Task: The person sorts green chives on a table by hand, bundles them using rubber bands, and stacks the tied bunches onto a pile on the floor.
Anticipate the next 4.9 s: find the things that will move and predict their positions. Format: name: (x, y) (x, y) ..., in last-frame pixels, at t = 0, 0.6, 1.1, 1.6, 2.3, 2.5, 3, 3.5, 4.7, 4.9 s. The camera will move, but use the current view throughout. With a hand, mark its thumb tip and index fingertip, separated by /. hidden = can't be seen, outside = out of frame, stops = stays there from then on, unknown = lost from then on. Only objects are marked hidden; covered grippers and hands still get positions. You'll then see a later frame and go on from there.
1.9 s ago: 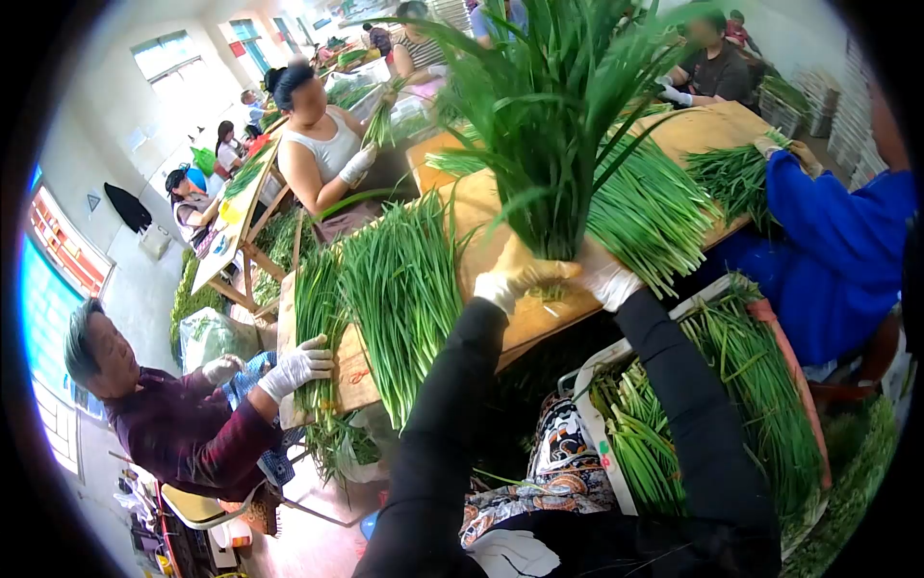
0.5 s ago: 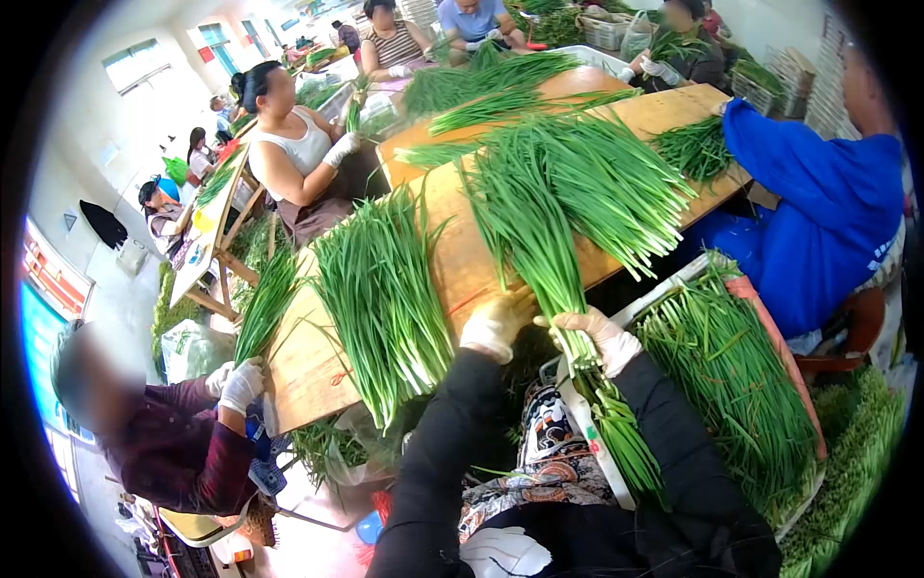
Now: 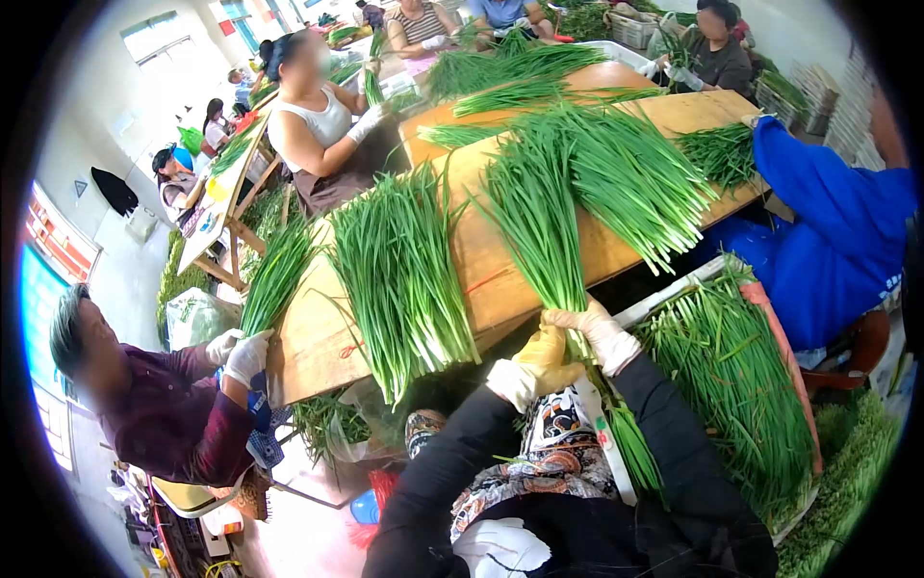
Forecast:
small handful of green chives: (546, 243) (524, 119) (544, 139) (574, 161) (569, 194) (583, 193) (571, 194) (525, 200) (354, 300) (377, 288)
left hand: (578, 351)/(551, 311) (578, 192)/(566, 156) (581, 229)/(574, 200) (577, 267)/(550, 229) (553, 290)/(558, 298) (510, 409)/(507, 409) (428, 413)/(374, 336) (402, 372)/(371, 335) (404, 303)/(408, 269) (422, 307)/(416, 277)
right hand: (551, 316)/(550, 295) (541, 265)/(570, 190) (539, 272)/(558, 222) (556, 240)/(559, 226) (558, 251)/(550, 252) (573, 248)/(559, 248) (578, 244)/(565, 242) (535, 252)/(531, 254) (377, 339)/(376, 339) (372, 394)/(372, 371)

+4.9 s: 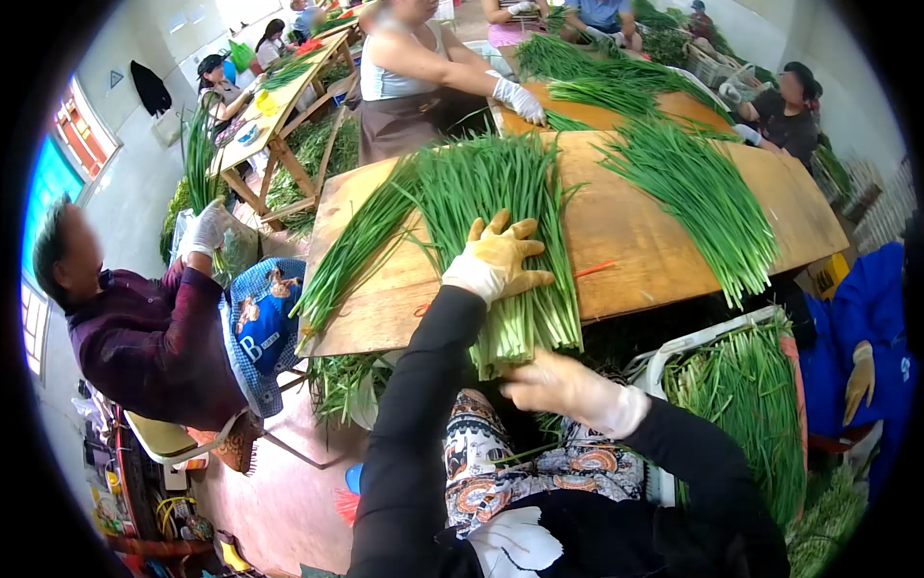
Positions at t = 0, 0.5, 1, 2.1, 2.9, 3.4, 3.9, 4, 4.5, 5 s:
thin red tie band: (592, 269) (588, 275) (576, 271) (588, 266) (579, 257) (578, 257) hidden hidden hidden hidden
left hand: (552, 279)/(543, 246) (571, 282)/(558, 233) (573, 290)/(577, 265) (577, 283)/(583, 274) (408, 270)/(408, 260) (421, 303)/(418, 301) (436, 258)/(437, 252) (426, 271)/(425, 274) (484, 285)/(481, 276) (456, 277)/(453, 268)
right hand: (514, 367)/(499, 339) (595, 277)/(589, 250) (583, 280)/(588, 280) (615, 262)/(608, 263) (569, 263)/(566, 260) (572, 261)/(569, 262) (450, 263)/(448, 261) (450, 276)/(442, 271) (485, 265)/(477, 256) (463, 266)/(457, 262)

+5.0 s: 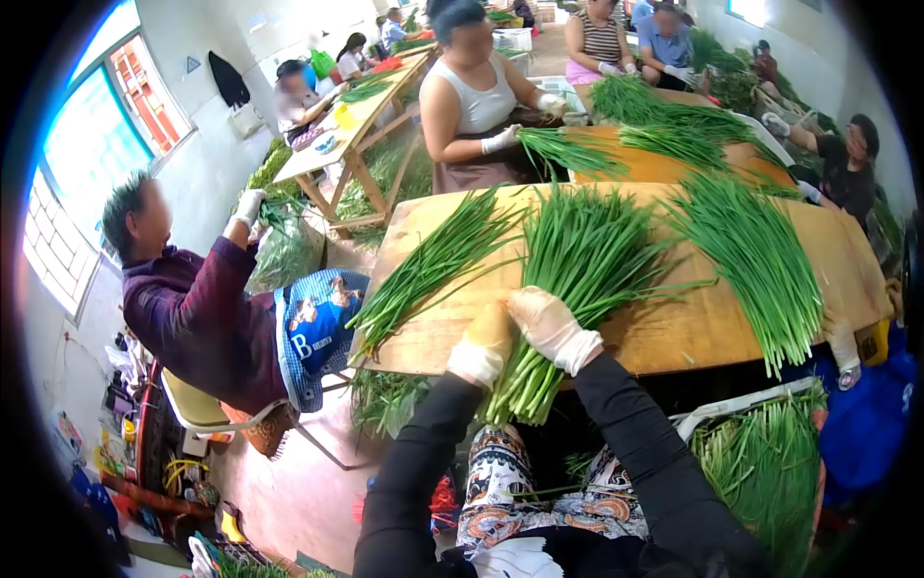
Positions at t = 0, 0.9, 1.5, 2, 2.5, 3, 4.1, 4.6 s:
thin red tie band: hidden (495, 329) (508, 328) (509, 323) (502, 321) (545, 332) (522, 318) (526, 316)
left hand: (504, 320)/(502, 311) (507, 333)/(510, 328) (512, 329)/(514, 330) (499, 320)/(512, 321) (503, 315)/(505, 314) (523, 307)/(528, 304) (534, 366)/(493, 298) (534, 318)/(512, 259)
right hand: (510, 312)/(505, 308) (502, 321)/(507, 321) (517, 326)/(522, 321) (513, 325)/(520, 320) (507, 324)/(514, 317) (526, 327)/(510, 263) (544, 331)/(541, 321) (557, 336)/(551, 325)

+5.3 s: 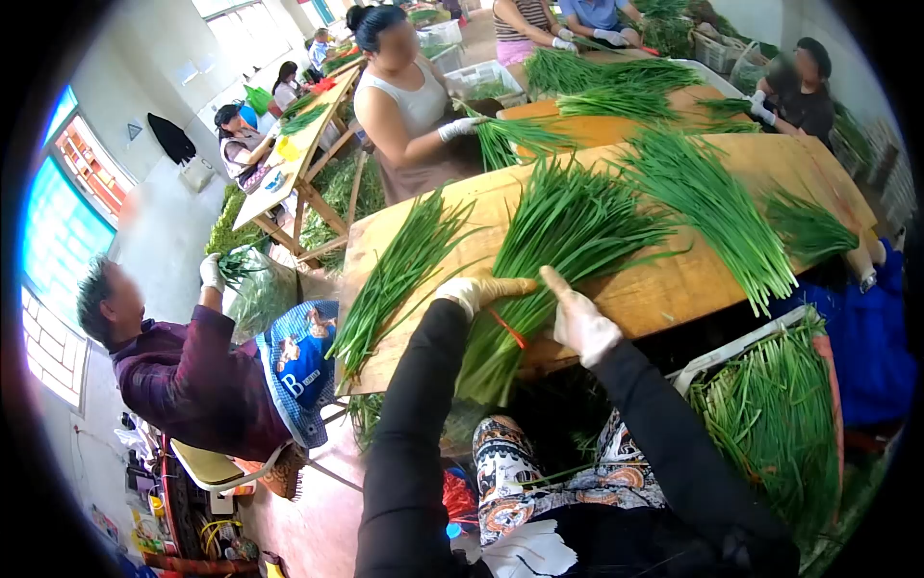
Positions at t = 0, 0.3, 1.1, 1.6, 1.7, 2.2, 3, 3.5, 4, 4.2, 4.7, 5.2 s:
large bundle of green chives: (541, 260) (502, 182) (519, 176) (533, 160) (538, 154) (529, 136) (561, 247) (539, 244) (539, 242) (539, 246) (505, 226) (509, 222)
thin red tie band: (507, 328) (511, 308) (554, 298) (562, 283) (548, 278) (542, 269) (517, 289) (495, 294) (494, 289) (500, 279) (474, 268) (470, 265)
left hand: (532, 285)/(518, 272) (519, 247)/(497, 209) (553, 315)/(536, 263) (558, 303)/(537, 258) (562, 295)/(546, 257) (553, 298)/(536, 255) (482, 310)/(476, 293) (496, 350)/(451, 267) (498, 345)/(453, 280) (493, 342)/(447, 278) (471, 326)/(453, 268) (472, 327)/(430, 258)
right hand: (549, 296)/(545, 282) (512, 235)/(530, 212) (595, 311)/(591, 228) (538, 303)/(539, 243) (535, 296)/(542, 239) (540, 302)/(547, 240) (517, 379)/(529, 338) (535, 316)/(540, 309) (510, 313)/(520, 310) (524, 283)/(534, 281) (495, 297)/(506, 298) (492, 276)/(500, 272)

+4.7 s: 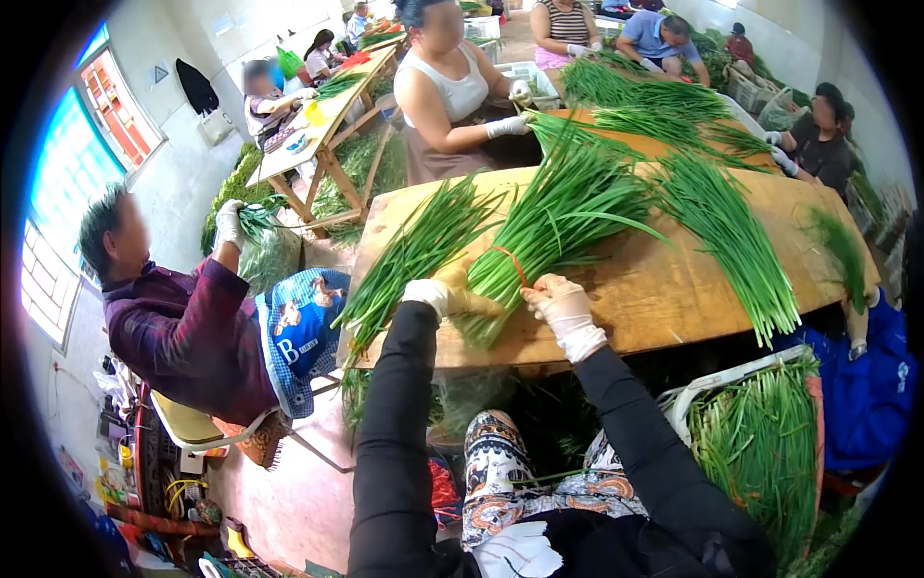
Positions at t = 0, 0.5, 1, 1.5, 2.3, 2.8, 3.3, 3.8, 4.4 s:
large bundle of green chives: (546, 224) (548, 221) (565, 229) (584, 245) (586, 264) (577, 267) (577, 264) (589, 253) (639, 250)
thin red tie band: (510, 260) (505, 257) (519, 266) (517, 259) (556, 258) (548, 260) (546, 267) (557, 284) hidden
left hand: (499, 316)/(486, 257) (497, 318)/(463, 244) (524, 330)/(486, 263) (527, 341)/(526, 300) (429, 327)/(421, 308) (475, 340)/(472, 333) (470, 334)/(471, 332) (501, 310)/(469, 272) (543, 280)/(538, 269)
right hand: (526, 291)/(536, 294) (525, 270)/(533, 269) (535, 277)/(546, 268) (511, 266)/(521, 250) (544, 258)/(548, 254) (541, 258)/(543, 252) (546, 253)/(543, 247) (545, 261)/(548, 257) (541, 268)/(543, 263)

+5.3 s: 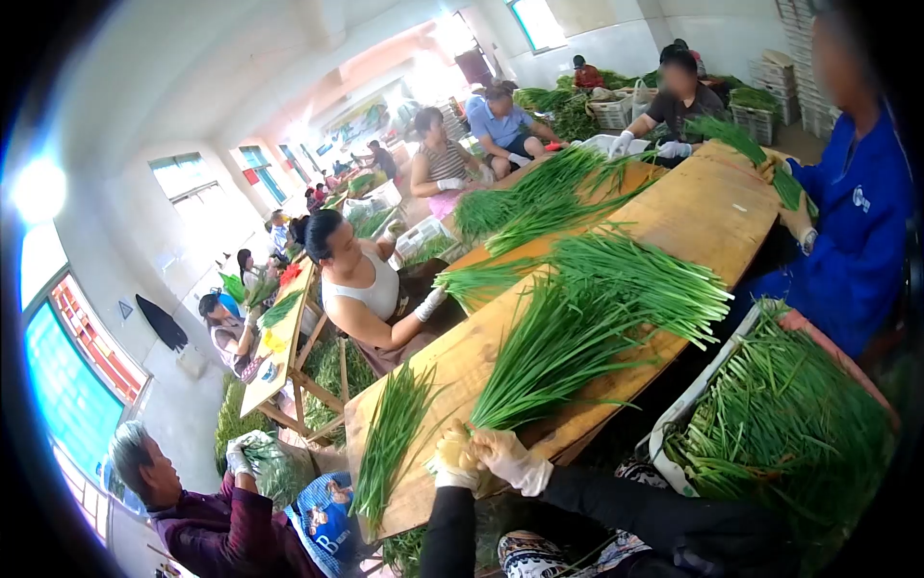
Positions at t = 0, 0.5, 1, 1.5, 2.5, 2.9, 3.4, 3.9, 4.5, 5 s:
large bundle of green chives: (534, 364) (551, 359) (543, 367) (535, 379) (534, 358) (478, 438) outside hidden hidden hidden
thin red tie band: hidden (488, 432) (489, 422) (481, 418) hidden hidden outside hidden hidden hidden
left hand: (487, 442)/(461, 423) (507, 466)/(449, 417) (498, 460)/(446, 417) (504, 439)/(463, 411) (456, 465)/(427, 448) (471, 575)/(435, 547) outside unknown
right hand: (462, 440)/(467, 445) (498, 428)/(479, 394) (522, 426)/(474, 384) (466, 432)/(463, 426) (531, 425)/(470, 389) (470, 475)/(422, 455) outside outside outside (516, 545)/(514, 544)

